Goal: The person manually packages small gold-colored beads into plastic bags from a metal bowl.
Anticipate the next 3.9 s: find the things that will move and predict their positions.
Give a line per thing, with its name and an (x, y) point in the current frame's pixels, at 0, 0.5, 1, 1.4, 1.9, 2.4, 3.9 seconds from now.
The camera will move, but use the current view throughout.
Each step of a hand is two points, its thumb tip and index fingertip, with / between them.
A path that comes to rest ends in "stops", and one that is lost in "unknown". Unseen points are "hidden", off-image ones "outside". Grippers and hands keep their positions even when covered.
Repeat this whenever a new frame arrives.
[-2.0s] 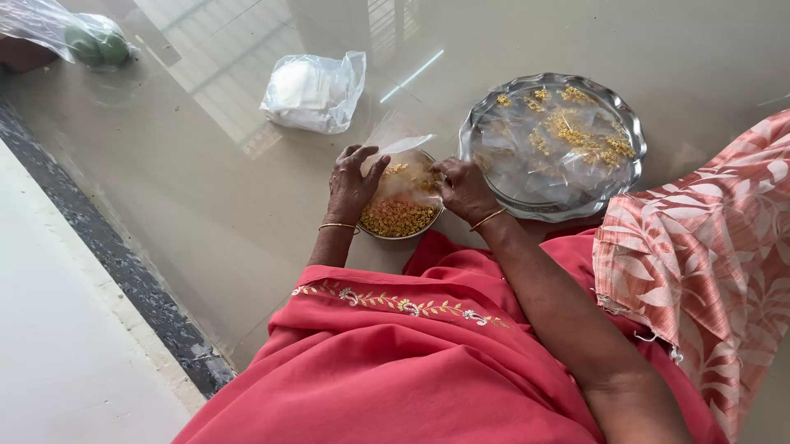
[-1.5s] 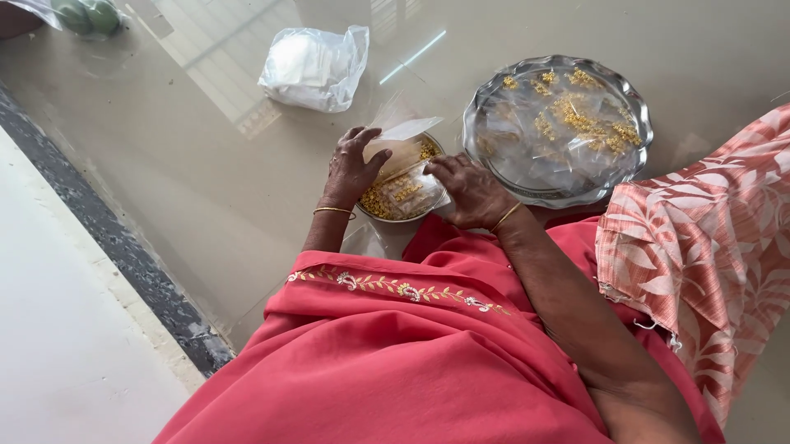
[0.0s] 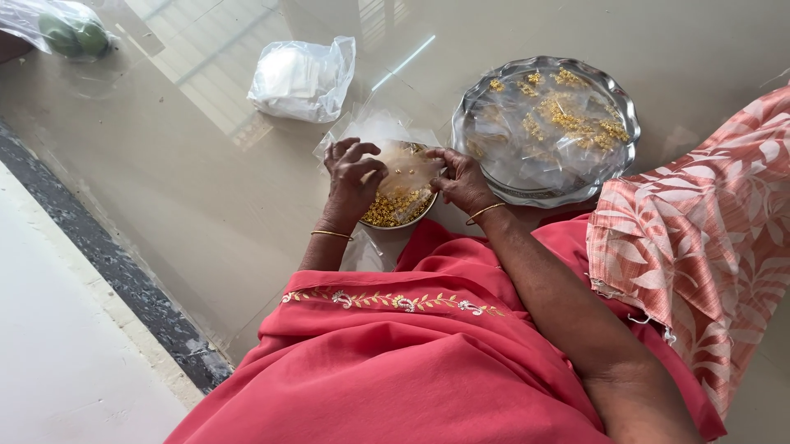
left hand: (386, 171)/(383, 170) (390, 172)/(386, 158) (396, 192)/(386, 157) (392, 157)/(386, 162) (401, 171)/(405, 166) (388, 184)/(378, 152) (388, 184)/(383, 168)
right hand: (433, 179)/(425, 156) (431, 177)/(421, 163) (448, 178)/(439, 163) (481, 179)/(477, 169) (452, 181)/(454, 134) (428, 169)/(427, 164) (420, 194)/(414, 161)

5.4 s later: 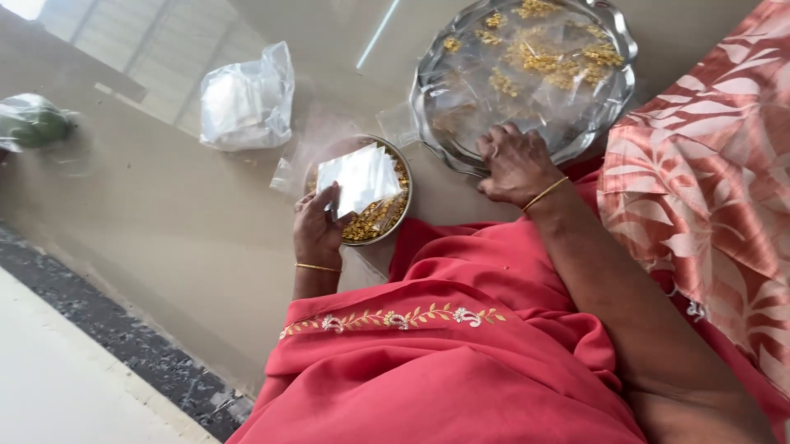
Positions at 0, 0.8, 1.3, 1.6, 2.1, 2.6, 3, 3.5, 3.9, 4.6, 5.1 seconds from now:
small steel bowl of gold beads: (358, 191) (358, 191) (358, 191) (358, 191) (339, 188) (399, 212) (429, 218) (437, 217) (426, 214) stops
scalloped steel tray of bead packets: (523, 81) (504, 65) (541, 70) (528, 76) (526, 92) stops
stack of small clear plastic bags: (358, 180) (481, 189) hidden hidden hidden hidden hidden hidden hidden hidden hidden
bunch of pink-tinted clear zip bags: (317, 146) (317, 146) (317, 146) (317, 146) (317, 146) (317, 146) (317, 146) (438, 185) (447, 194) (452, 213) (445, 231)
left hand: (329, 186)/(320, 185) (459, 176)/(460, 178) (468, 206)/(453, 188) (334, 258)/(307, 248) (342, 259)/(318, 250) (326, 243)/(317, 247) (386, 203)/(362, 188) (388, 196)/(383, 203) (390, 199)/(393, 197) (375, 192)/(387, 173) (427, 205)/(393, 171)
right hand: (480, 183)/(481, 148) (499, 157)/(502, 144) (523, 162)/(519, 145) (497, 158)/(501, 149) (417, 206)/(388, 189) (451, 220)/(447, 217) (477, 199)/(466, 195) (481, 192)/(469, 186) (449, 209)/(443, 187) (433, 220)/(423, 171) (418, 235)/(403, 180)

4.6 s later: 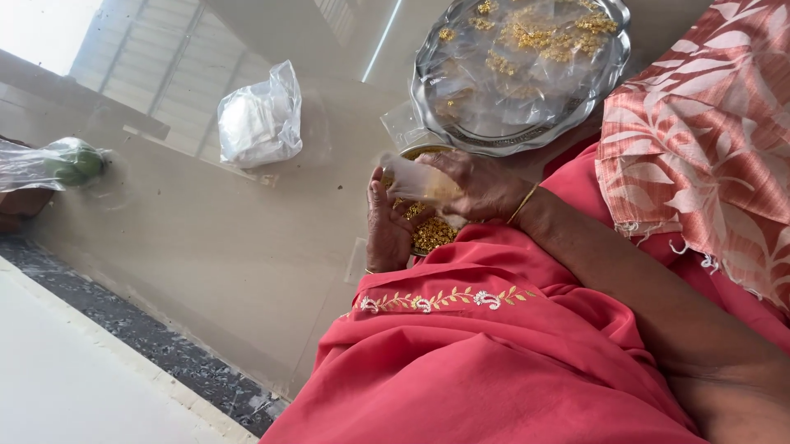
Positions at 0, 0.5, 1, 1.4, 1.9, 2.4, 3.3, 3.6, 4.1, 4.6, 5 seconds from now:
bunch of pink-tinted clear zip bags: (418, 181) (416, 194) (428, 190) (425, 193) (429, 194) (430, 193) (425, 193) (419, 203) stops
left hand: (373, 187)/(384, 168) (427, 192)/(390, 164) (393, 185)/(391, 179) (379, 184)/(396, 175) (414, 201)/(383, 180) (411, 190)/(410, 186) (407, 197)/(399, 172) (396, 192)/(380, 163) (372, 191)/(370, 183) (398, 199)/(380, 170) (401, 199)/(389, 167)
right hand: (435, 206)/(417, 158) (422, 224)/(399, 171) (462, 230)/(426, 159) (456, 195)/(430, 158) (452, 165)/(446, 153) (442, 187)/(429, 151) (445, 173)/(440, 159) (438, 177)/(429, 166) (463, 174)/(438, 147) (440, 169)/(436, 159) (437, 166)/(434, 155)

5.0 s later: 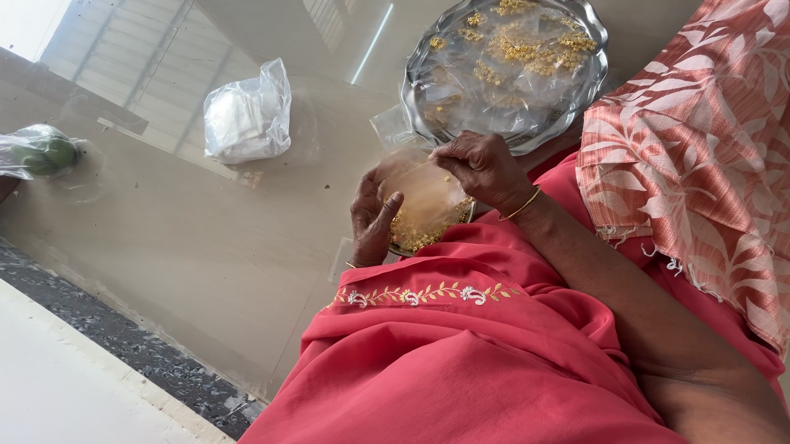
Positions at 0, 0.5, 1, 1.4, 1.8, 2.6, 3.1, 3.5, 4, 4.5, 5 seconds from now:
bunch of pink-tinted clear zip bags: (418, 192) (430, 200) (416, 189) (418, 188) (414, 185) (421, 189) (421, 188) (410, 181) (397, 179) (412, 187) (419, 187)
left hand: (398, 196)/(387, 164) (422, 196)/(417, 184) (390, 186)/(389, 187) (397, 189)/(398, 186) (410, 198)/(409, 198) (406, 180)/(399, 191) (407, 177)/(401, 183) (388, 172)/(389, 173) (360, 172)/(362, 171) (378, 180)/(381, 178) (403, 188)/(398, 190)
right hand: (435, 165)/(433, 155) (434, 174)/(428, 164) (478, 181)/(475, 178) (451, 171)/(447, 173) (437, 172)/(436, 171) (442, 167)/(439, 165) (442, 159)/(444, 160) (440, 162)/(440, 145) (459, 208)/(454, 202) (446, 160)/(443, 168) (446, 159)/(443, 169)

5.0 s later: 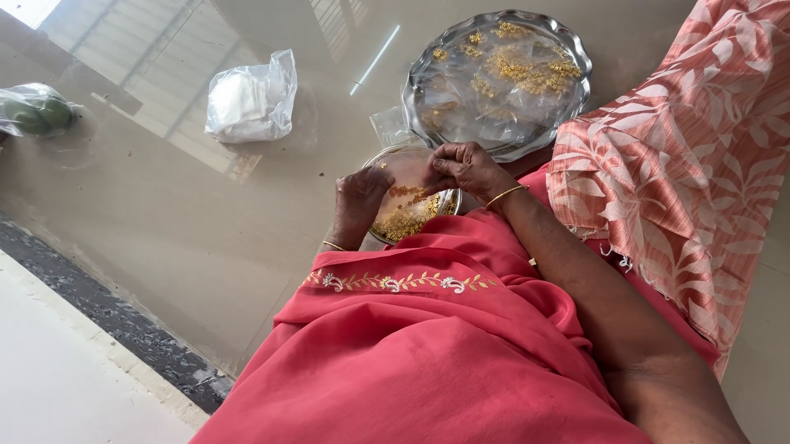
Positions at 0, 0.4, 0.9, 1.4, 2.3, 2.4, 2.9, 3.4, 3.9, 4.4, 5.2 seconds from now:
bunch of pink-tinted clear zip bags: (406, 181) (408, 182) (405, 178) (408, 182) (418, 178) (419, 180) (416, 186) (421, 176) (417, 179) (442, 151) (440, 143)
left hand: (391, 180)/(386, 181) (394, 171)/(389, 173) (387, 189)/(385, 176) (388, 175)/(389, 168) (398, 184)/(400, 160) (398, 184)/(403, 162) (411, 199)/(405, 169) (413, 182)/(412, 167) (408, 182)/(408, 175) (403, 182)/(373, 153) (390, 171)/(390, 170)
right hand: (434, 160)/(430, 168) (426, 172)/(426, 160) (435, 166)/(435, 169) (430, 176)/(430, 162) (433, 184)/(441, 157) (433, 181)/(433, 142) (439, 177)/(433, 172) (432, 180)/(420, 171) (429, 179)/(424, 173) (443, 151)/(440, 153) (460, 135)/(455, 134)

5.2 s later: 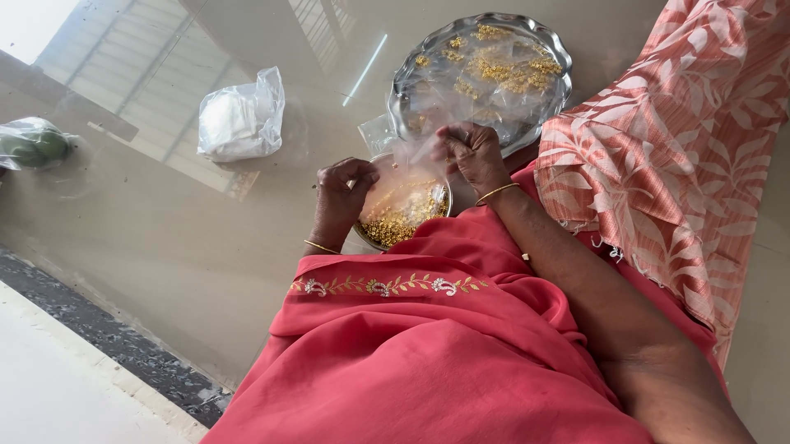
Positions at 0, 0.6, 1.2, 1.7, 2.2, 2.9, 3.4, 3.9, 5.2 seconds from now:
bunch of pink-tinted clear zip bags: (422, 144) (435, 127) (451, 124) (417, 148) (416, 155) (420, 173) (408, 173) (415, 181) (419, 197)
left hand: (374, 175)/(374, 174) (379, 194)/(373, 190) (376, 163)/(373, 167) (373, 182)/(367, 171) (387, 172)/(388, 163) (419, 164)/(413, 165) (364, 151)/(353, 132) (375, 177)/(382, 185) (415, 217)/(407, 180)
right hand: (441, 135)/(436, 134) (454, 125)/(450, 121) (460, 129)/(454, 126) (432, 152)/(427, 147) (435, 153)/(429, 150) (420, 163)/(415, 166) (421, 166)/(413, 161) (429, 156)/(422, 167) (432, 169)/(418, 180)

